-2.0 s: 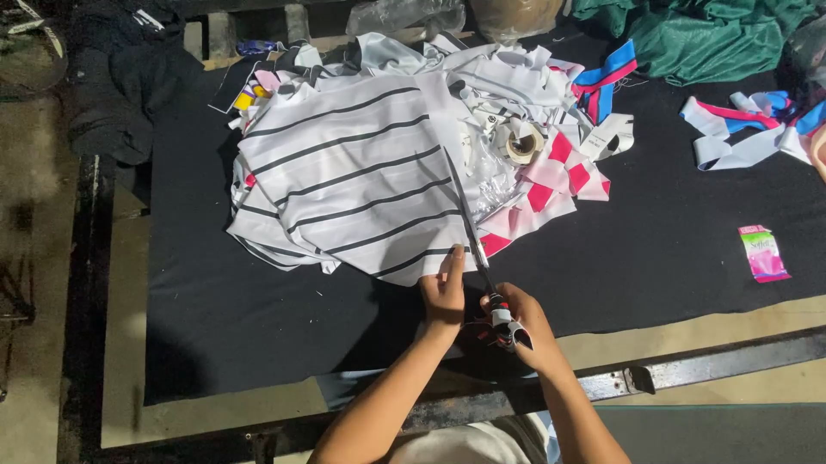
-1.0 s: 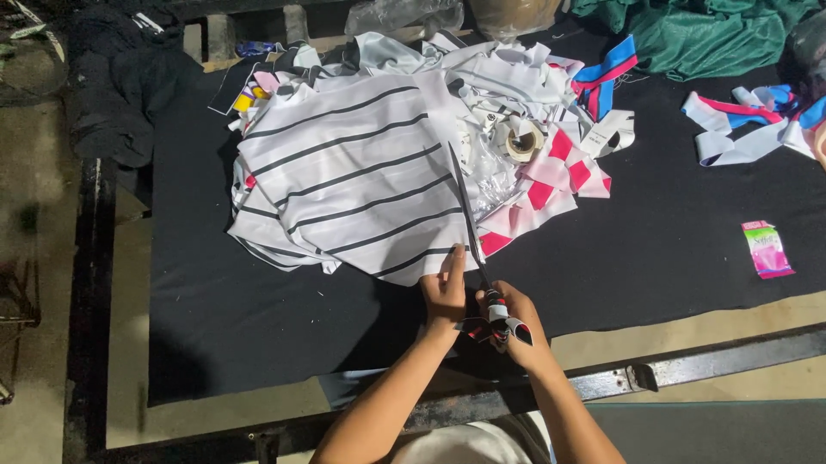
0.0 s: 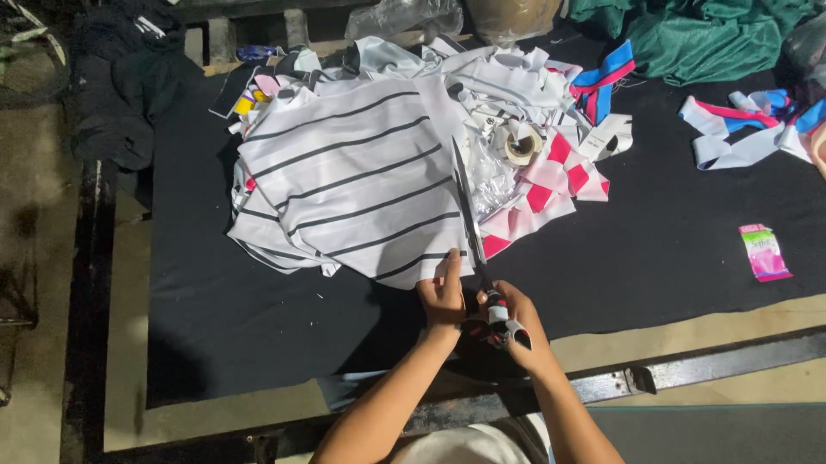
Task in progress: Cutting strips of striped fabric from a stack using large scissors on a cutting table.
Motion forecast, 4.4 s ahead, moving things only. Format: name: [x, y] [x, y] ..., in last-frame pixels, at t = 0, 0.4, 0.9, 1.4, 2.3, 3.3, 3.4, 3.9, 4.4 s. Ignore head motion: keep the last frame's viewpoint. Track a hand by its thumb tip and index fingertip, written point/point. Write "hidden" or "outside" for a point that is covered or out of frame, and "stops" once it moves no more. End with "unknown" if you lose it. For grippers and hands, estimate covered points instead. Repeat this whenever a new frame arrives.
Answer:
large tailor scissors: [480, 262] [475, 256] [470, 235] [468, 230] [466, 230] [547, 243] [544, 239] [538, 231] [545, 242]
left hand: [460, 257]/[460, 261] [460, 259]/[460, 262] [463, 254]/[472, 268] [462, 255]/[469, 263] [463, 255]/[471, 263] [370, 236]/[356, 225] [368, 235]/[339, 229] [379, 228]/[370, 221] [430, 189]/[413, 179]
right hand: [486, 296]/[483, 307] [477, 288]/[480, 299] [470, 271]/[469, 279] [465, 264]/[467, 276] [467, 264]/[471, 279] [548, 298]/[565, 276] [550, 296]/[566, 271] [535, 263]/[544, 237] [443, 161]/[462, 152]

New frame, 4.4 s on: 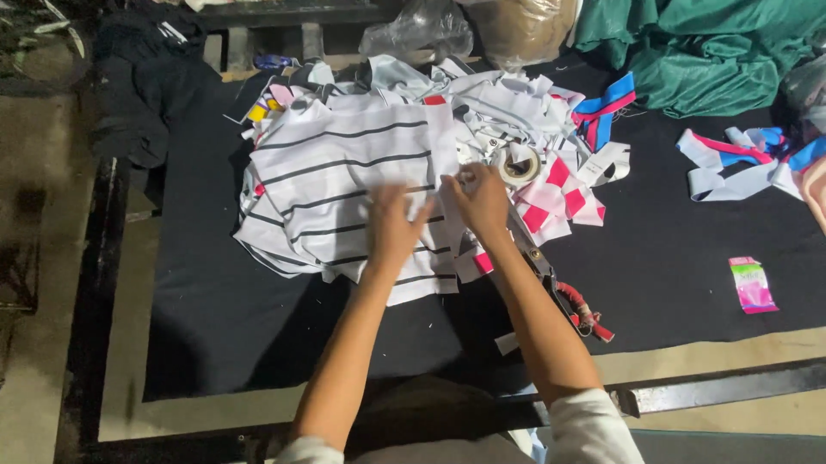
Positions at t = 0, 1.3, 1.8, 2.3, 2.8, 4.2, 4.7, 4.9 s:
white fabric with black stripes: [361, 193] [352, 211] [367, 215] [375, 224] [387, 233] [380, 229] [384, 230] [386, 232]
left hand: [431, 204]/[415, 194] [419, 218]/[394, 187] [409, 215]/[415, 226] [426, 232]/[429, 264] [387, 209]/[386, 193] [383, 209]/[373, 233] [384, 205]/[384, 226] [385, 206]/[390, 219]
right hand: [445, 177]/[464, 170] [430, 243]/[432, 245] [447, 229]/[446, 228] [432, 240]/[437, 233] [435, 250]/[442, 243] [450, 237]/[444, 237] [478, 221]/[481, 210] [530, 259]/[536, 261]

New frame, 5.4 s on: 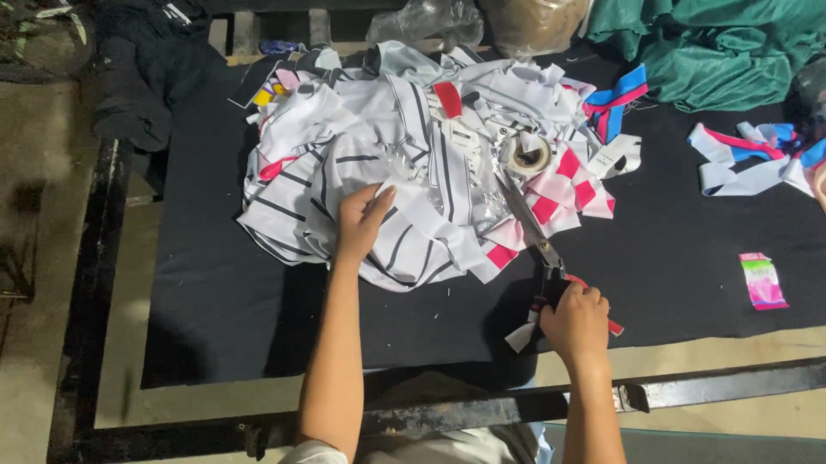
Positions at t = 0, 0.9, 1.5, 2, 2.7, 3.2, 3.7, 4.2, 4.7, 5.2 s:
large tailor scissors: [549, 254] [499, 287] [492, 283] [479, 277] [474, 263] [471, 274] [472, 281] [467, 278] [460, 264] [462, 261]
white fabric with black stripes: [394, 222] [378, 181] [396, 180] [394, 180] [399, 189] [400, 192] [404, 200] stops
left hand: [391, 193]/[398, 201] [416, 46]/[369, 75] [455, 54]/[415, 90] [457, 52]/[449, 84] [460, 65]/[413, 98] [468, 72]/[410, 115] [460, 64]/[399, 107] [453, 64]/[419, 112] [458, 69]/[416, 116] [459, 69]/[479, 78]
right hand: [548, 312]/[573, 299] [547, 343]/[494, 322] [507, 315]/[489, 325] [492, 353]/[481, 318] [498, 333]/[469, 288] [475, 342]/[465, 295] [482, 350]/[467, 291] [472, 341]/[459, 294] [456, 330]/[453, 294] [445, 309]/[452, 288]

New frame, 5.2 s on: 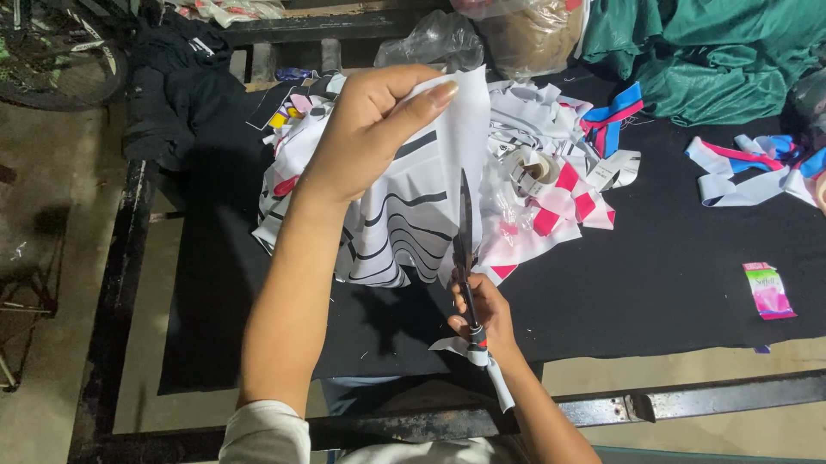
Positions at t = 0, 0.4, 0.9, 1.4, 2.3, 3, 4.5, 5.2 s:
white fabric with black stripes: [405, 204] [402, 203] [405, 204] [409, 207] [417, 210] stops
left hand: [451, 90]/[470, 97] [446, 83]/[436, 122] [450, 89]/[465, 105] [455, 104]/[475, 107] [474, 107]/[499, 95] [467, 106]/[489, 92] [471, 110]/[497, 97] [448, 90]/[469, 100]

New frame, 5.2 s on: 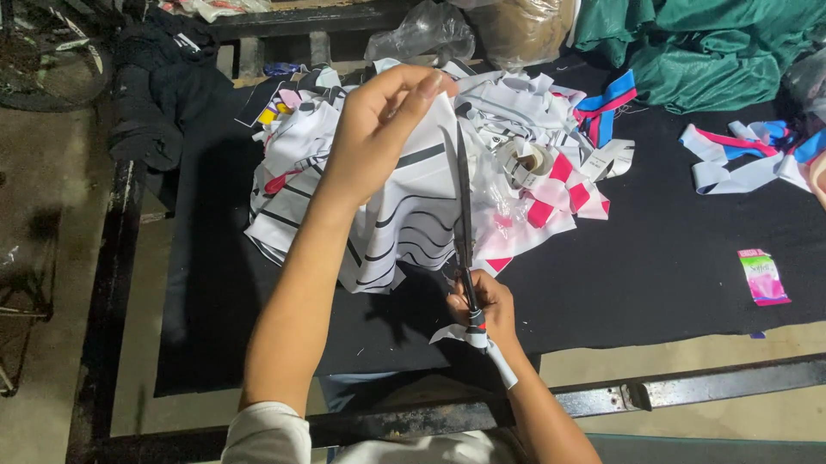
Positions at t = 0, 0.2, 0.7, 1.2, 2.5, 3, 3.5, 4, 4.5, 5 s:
white fabric with black stripes: [409, 204] [410, 203] [406, 205] [406, 209] [415, 212] [415, 211] [414, 211] [413, 214] [414, 223] [417, 230]
left hand: [432, 81]/[455, 91] [424, 81]/[382, 130] [444, 100]/[396, 142] [452, 102]/[400, 142] [451, 101]/[485, 93] [449, 95]/[489, 92] [447, 97]/[491, 93] [443, 103]/[484, 95] [444, 111]/[483, 101] [453, 122]/[488, 102]
right hand: [449, 295]/[461, 298] [449, 297]/[461, 298] [465, 318]/[458, 304] [466, 324]/[458, 302] [448, 302]/[461, 302] [449, 301]/[462, 306] [449, 302]/[463, 309] [451, 306]/[464, 308] stops

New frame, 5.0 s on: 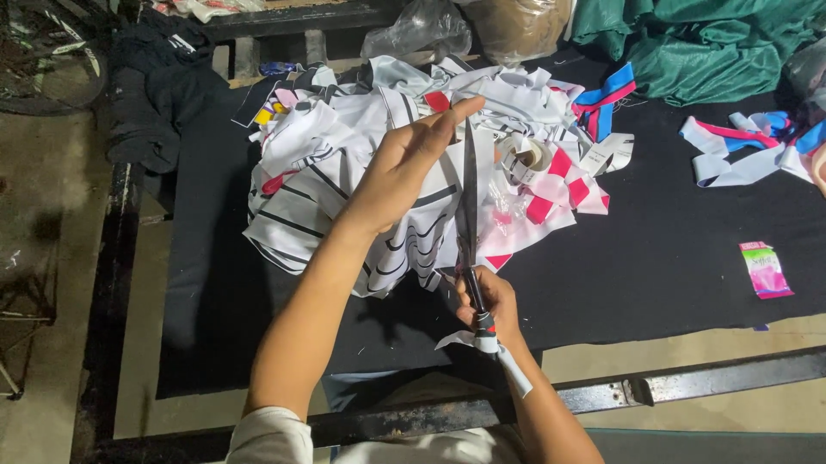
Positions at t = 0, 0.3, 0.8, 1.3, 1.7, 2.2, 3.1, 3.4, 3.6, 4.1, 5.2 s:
large tailor scissors: [469, 245] [467, 242] [466, 239] [463, 239] [469, 238] [488, 231] stops
white fabric with black stripes: [413, 229] [412, 229] [411, 229] [405, 229] [403, 228] [391, 224] [362, 223] [357, 222] [359, 220] [365, 224] [356, 222]
white fabric strip: hidden hidden hidden hidden hidden hidden [396, 207] [400, 219] [407, 219] [432, 248] [536, 86]
left hand: [447, 119]/[482, 99] [448, 119]/[484, 100] [447, 116]/[483, 100] [438, 112]/[473, 101] [436, 111]/[466, 99] [389, 191]/[372, 167] [401, 213]/[402, 214] [428, 234]/[413, 215] [422, 221]/[419, 210] [436, 224]/[435, 219] [389, 218]/[348, 189]
right hand: [448, 308]/[457, 292] [447, 299]/[458, 296] [448, 293]/[460, 296] [452, 291]/[462, 300] [451, 294]/[462, 295] [461, 277]/[472, 282] [479, 297]/[502, 271] [486, 298]/[519, 267] [464, 264]/[484, 227] [428, 270]/[435, 274] [568, 49]/[572, 69]

